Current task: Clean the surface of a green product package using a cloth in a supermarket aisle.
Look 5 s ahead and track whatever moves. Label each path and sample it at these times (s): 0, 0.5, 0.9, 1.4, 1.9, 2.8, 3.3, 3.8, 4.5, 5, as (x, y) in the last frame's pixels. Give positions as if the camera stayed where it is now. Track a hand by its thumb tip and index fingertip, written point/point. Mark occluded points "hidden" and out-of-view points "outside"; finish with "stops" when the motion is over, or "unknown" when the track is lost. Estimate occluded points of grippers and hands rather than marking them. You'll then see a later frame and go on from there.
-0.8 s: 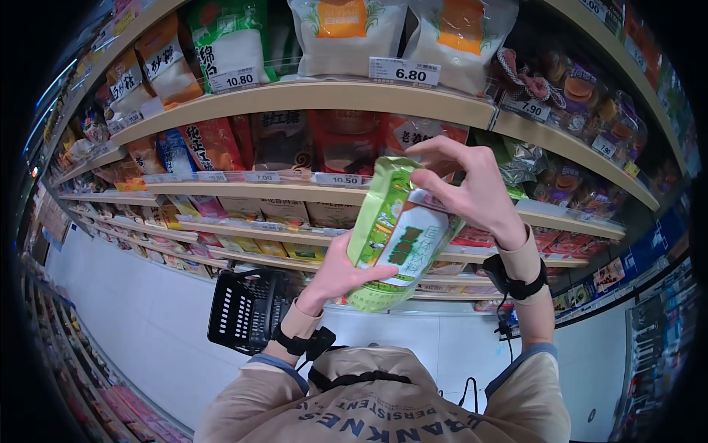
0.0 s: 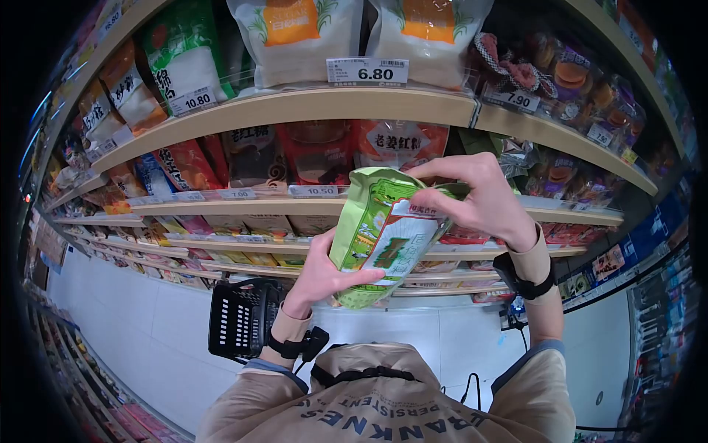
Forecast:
green drink powder pouch: (392, 238) (398, 235) (370, 201) (407, 180) (416, 179) (402, 197) (411, 185) (457, 183) (421, 212) (424, 206)
left hand: (381, 273)/(371, 234) (385, 278)/(379, 240) (363, 242)/(358, 208) (385, 244)/(376, 194) (385, 267)/(368, 200) (387, 262)/(375, 207) (386, 271)/(369, 211) (416, 283)/(408, 226) (398, 276)/(393, 235) (403, 278)/(390, 236)
right hand: (416, 194)/(414, 184) (426, 173)/(423, 172) (426, 205)/(427, 175) (420, 231)/(433, 182) (414, 259)/(439, 183) (416, 250)/(433, 188) (414, 260)/(449, 183) (398, 292)/(418, 222) (431, 274)/(421, 241) (432, 273)/(437, 233)

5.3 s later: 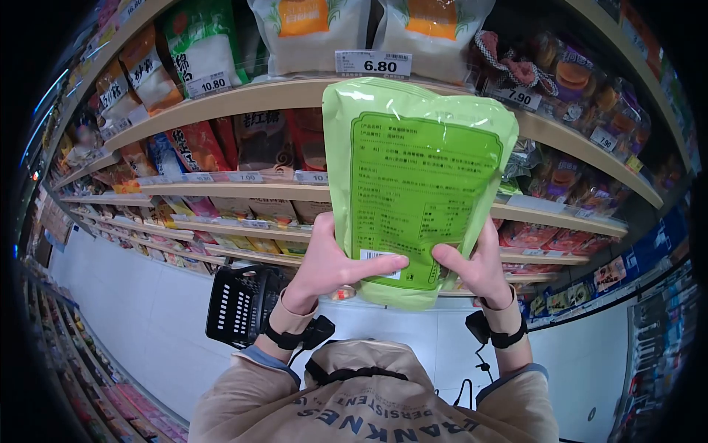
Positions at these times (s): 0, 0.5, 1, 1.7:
green drink powder pouch: (416, 190) (412, 194) (424, 192) (435, 182)
left hand: (405, 261)/(396, 221) (359, 216)/(383, 199) (371, 220)/(393, 205) (341, 208)/(381, 213)
right hand: (430, 246)/(443, 198) (449, 216)/(459, 171) (468, 212)/(461, 173) (453, 244)/(492, 177)

